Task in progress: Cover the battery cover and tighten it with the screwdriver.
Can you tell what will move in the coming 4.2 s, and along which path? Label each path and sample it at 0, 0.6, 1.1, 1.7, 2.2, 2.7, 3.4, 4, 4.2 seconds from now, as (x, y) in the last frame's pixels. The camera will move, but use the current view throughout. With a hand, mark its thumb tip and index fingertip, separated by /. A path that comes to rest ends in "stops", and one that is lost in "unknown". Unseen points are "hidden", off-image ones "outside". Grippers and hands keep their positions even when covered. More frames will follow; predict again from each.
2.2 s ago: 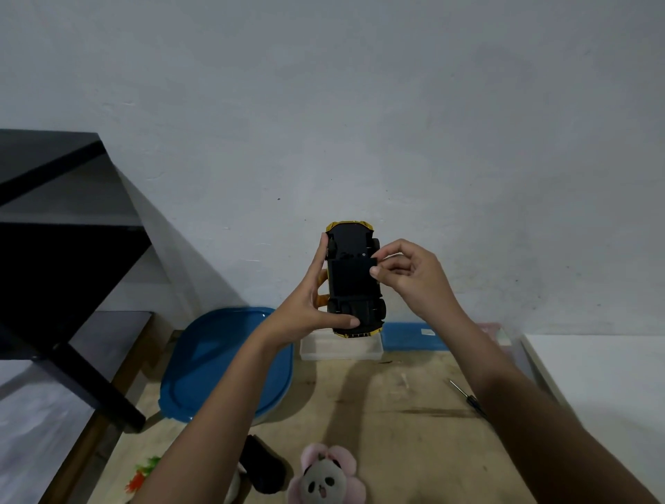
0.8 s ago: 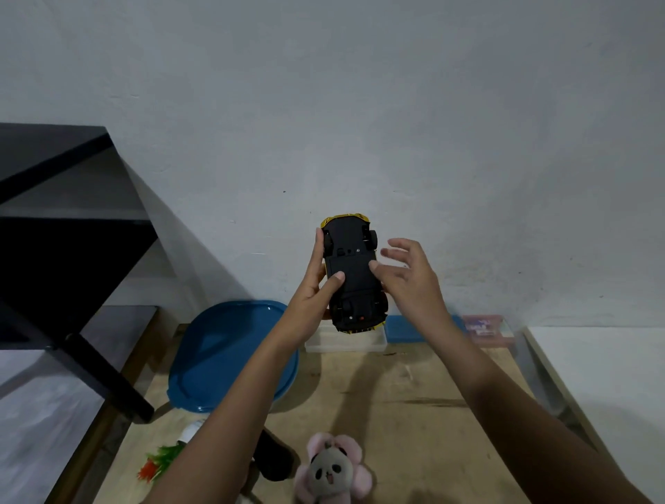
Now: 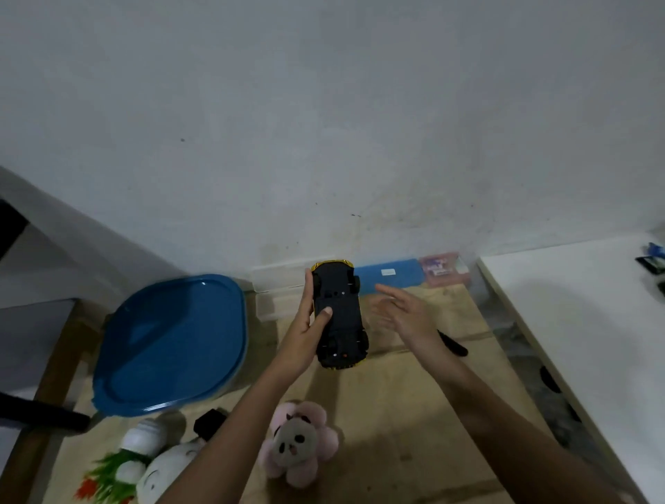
gold toy car: (339, 314) (329, 300) (292, 270) (287, 269) (283, 270) (282, 269) (272, 261) stops
black-handled screwdriver: (450, 342) (430, 302) (306, 206) (269, 217) (284, 222) (283, 224) (245, 225) (231, 222) (222, 229)
left hand: (331, 304)/(310, 265) (322, 293)/(299, 260) (285, 265)/(253, 228) (281, 263)/(246, 227) (277, 264)/(241, 228) (276, 264)/(241, 226) (267, 256)/(233, 218) stops
right hand: (373, 298)/(371, 285) (434, 319)/(431, 313) (349, 225)/(348, 223) (330, 232)/(328, 228) (340, 230)/(336, 232) (340, 226)/(339, 230) (310, 234)/(309, 222) (305, 211)/(320, 205) (297, 210)/(317, 206)

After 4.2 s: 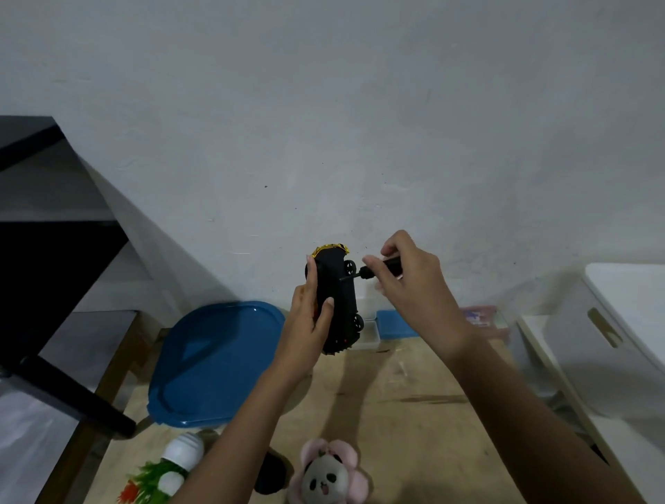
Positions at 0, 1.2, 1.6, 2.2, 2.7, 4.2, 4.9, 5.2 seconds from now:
gold toy car: (337, 297) (339, 276) (344, 281) (343, 283) (337, 290) (348, 323) (400, 344) (432, 357)
black-handled screwdriver: (370, 271) (380, 255) (383, 254) (382, 261) (375, 263) (389, 307) (483, 327) (527, 351)
left hand: (331, 293)/(308, 254) (335, 271)/(309, 229) (340, 276)/(312, 232) (337, 277)/(312, 235) (332, 281)/(304, 239) (349, 324)/(320, 282) (405, 347)/(376, 304) (439, 366)/(421, 349)
right hand: (365, 254)/(381, 252) (383, 247)/(393, 245) (382, 249)/(387, 241) (378, 250)/(390, 246) (374, 260)/(385, 254) (397, 288)/(396, 309) (501, 317)/(496, 342) (542, 340)/(536, 364)

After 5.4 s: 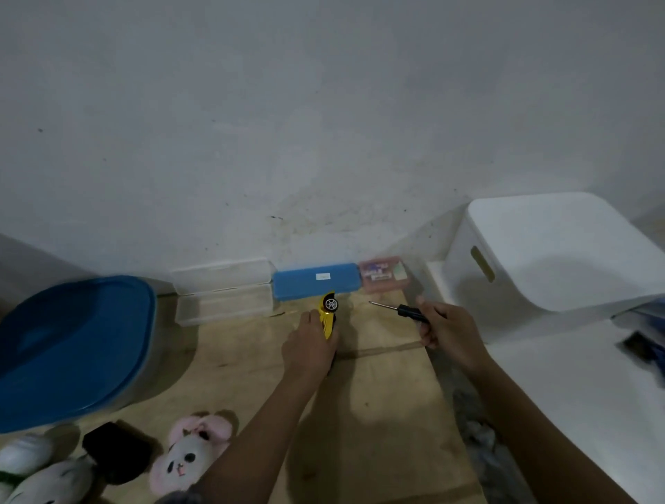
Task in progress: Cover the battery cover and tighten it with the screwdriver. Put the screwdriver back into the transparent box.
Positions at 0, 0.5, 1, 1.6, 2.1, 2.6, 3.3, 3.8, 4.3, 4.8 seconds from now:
gold toy car: (328, 324) (353, 326) (366, 340) stops
black-handled screwdriver: (404, 311) (424, 315) (438, 327) (412, 325) (293, 297) (231, 304) (219, 303) hidden hidden hidden
long transparent hinged box: (224, 293) (224, 293) (224, 293) (224, 293) (224, 293) (224, 293) (209, 291) (218, 292) stops
left hand: (335, 322)/(320, 317) (365, 330)/(347, 298) (386, 335)/(359, 302) (370, 349)/(351, 313) (221, 317)/(202, 297) (209, 312)/(176, 302) (214, 310)/(186, 297) (199, 300)/(182, 297) (200, 298)/(183, 295) (202, 312)/(192, 300)
right hand: (418, 298)/(413, 323) (438, 305)/(434, 328) (451, 318)/(447, 337) (427, 316)/(421, 339) (308, 292)/(304, 300) (244, 304)/(240, 299) (238, 296)/(233, 286) (238, 303)/(235, 294) (244, 312)/(236, 302) (250, 305)/(231, 294)

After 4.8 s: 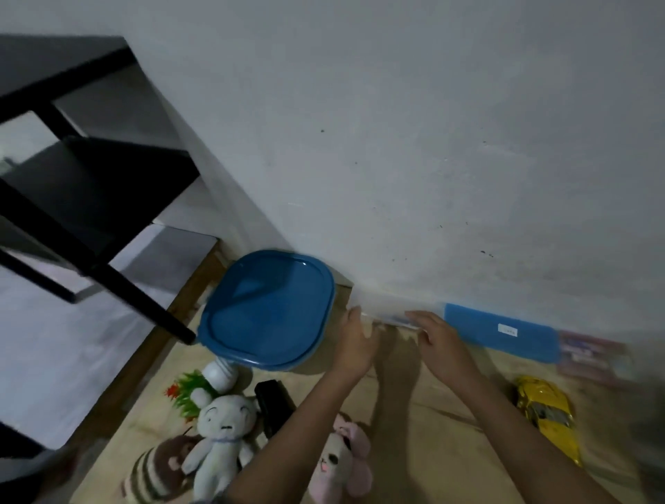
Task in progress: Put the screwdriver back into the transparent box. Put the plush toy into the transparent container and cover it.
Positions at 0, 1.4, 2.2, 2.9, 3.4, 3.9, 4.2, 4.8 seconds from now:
blue container lid: (268, 309) (284, 308) (392, 372) (433, 427) stops
pink flower plush: (341, 459) (341, 459) (341, 459) (320, 444) (308, 462) (308, 458) (310, 459) (313, 462)
brown striped plush: (159, 471) (159, 471) (159, 471) (159, 471) (127, 480) (137, 455) (140, 457) (138, 479)
left hand: (378, 324)/(369, 306) (216, 362)/(219, 317) (221, 358)/(219, 309) (155, 468)/(152, 411) (210, 477)/(214, 413) (226, 477)/(236, 396) (225, 465)/(232, 396) (220, 470)/(224, 405)
right hand: (420, 334)/(403, 313) (192, 337)/(212, 326) (320, 424)/(337, 417) (304, 457)/(319, 428) (290, 474)/(303, 457) (283, 462)/(302, 442) (280, 465)/(307, 437) (282, 478)/(307, 445)

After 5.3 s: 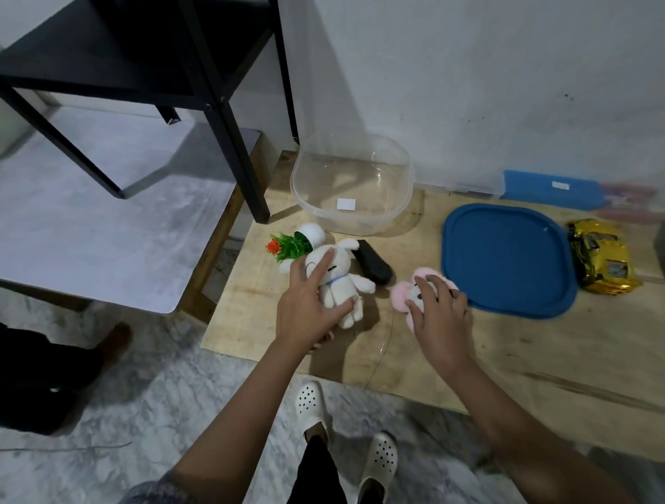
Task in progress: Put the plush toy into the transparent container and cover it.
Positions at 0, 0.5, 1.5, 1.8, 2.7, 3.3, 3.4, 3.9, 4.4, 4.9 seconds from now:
pink flower plush: (421, 296) (419, 187) (373, 187) (369, 201) (377, 201) stops
white dog plush: (336, 281) (345, 163) (353, 160) (352, 164) (347, 160) stops
brown striped plush: (319, 337) (334, 228) (343, 201) (329, 210) (321, 190) stops
small artificial plant in white pot: (297, 242) (297, 242) (297, 242) (297, 242) (305, 241) (316, 245) (313, 248) (303, 226) (337, 176) (352, 199)
black handheld device: (372, 263) (372, 263) (372, 263) (372, 263) (366, 259) (377, 256) (394, 257) (462, 221) (427, 170) (412, 163)
left hand: (353, 299)/(331, 249) (368, 180)/(336, 126) (357, 178)/(351, 137) (357, 183)/(349, 145) (301, 220)/(291, 205) (325, 238)/(310, 218) (321, 239)/(301, 220) (298, 203)/(282, 207) (334, 180)/(316, 170) (344, 196)/(344, 175)
right hand: (411, 308)/(419, 285) (414, 191)/(419, 171) (371, 196)/(371, 168) (369, 210)/(369, 179) (370, 245)/(370, 239) (368, 255)/(377, 236) (381, 245)/(394, 227) (478, 198)/(474, 209) (443, 162)/(434, 161) (418, 155)/(411, 159)

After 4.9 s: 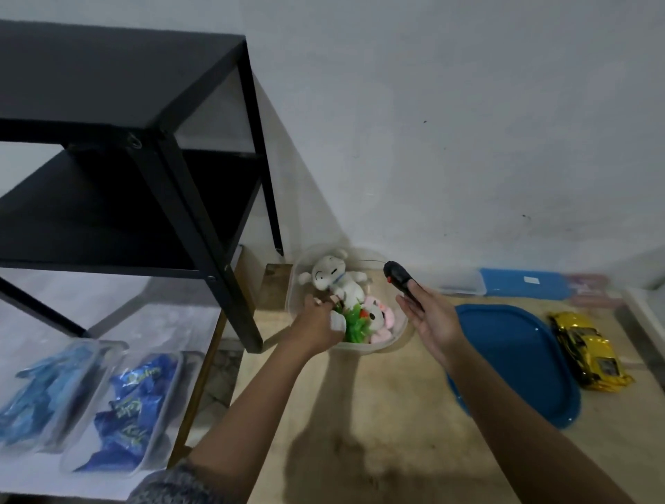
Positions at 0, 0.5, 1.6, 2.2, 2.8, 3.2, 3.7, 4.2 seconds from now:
blue container lid: (514, 363) (514, 363) (514, 363) (514, 363) (514, 363) (514, 363) (501, 362) (499, 357)
white dog plush: (338, 279) (343, 280) (347, 288) (349, 292) (345, 287) (337, 283) stops
black handheld device: (402, 284) (390, 272) (371, 267) (365, 277) stops
left hand: (341, 324)/(336, 297) (354, 301)/(333, 252) (340, 274)/(329, 250) (339, 279)/(330, 256) (343, 285)/(331, 261) (424, 282)/(410, 257) (467, 370)/(439, 343) (445, 365)/(435, 331)
right hand: (411, 284)/(403, 283) (392, 266)/(388, 273) (370, 260)/(376, 266) (378, 287)/(378, 272) (352, 297)/(373, 276) (464, 314)/(479, 287) (547, 409)/(573, 389) (540, 404)/(574, 387)

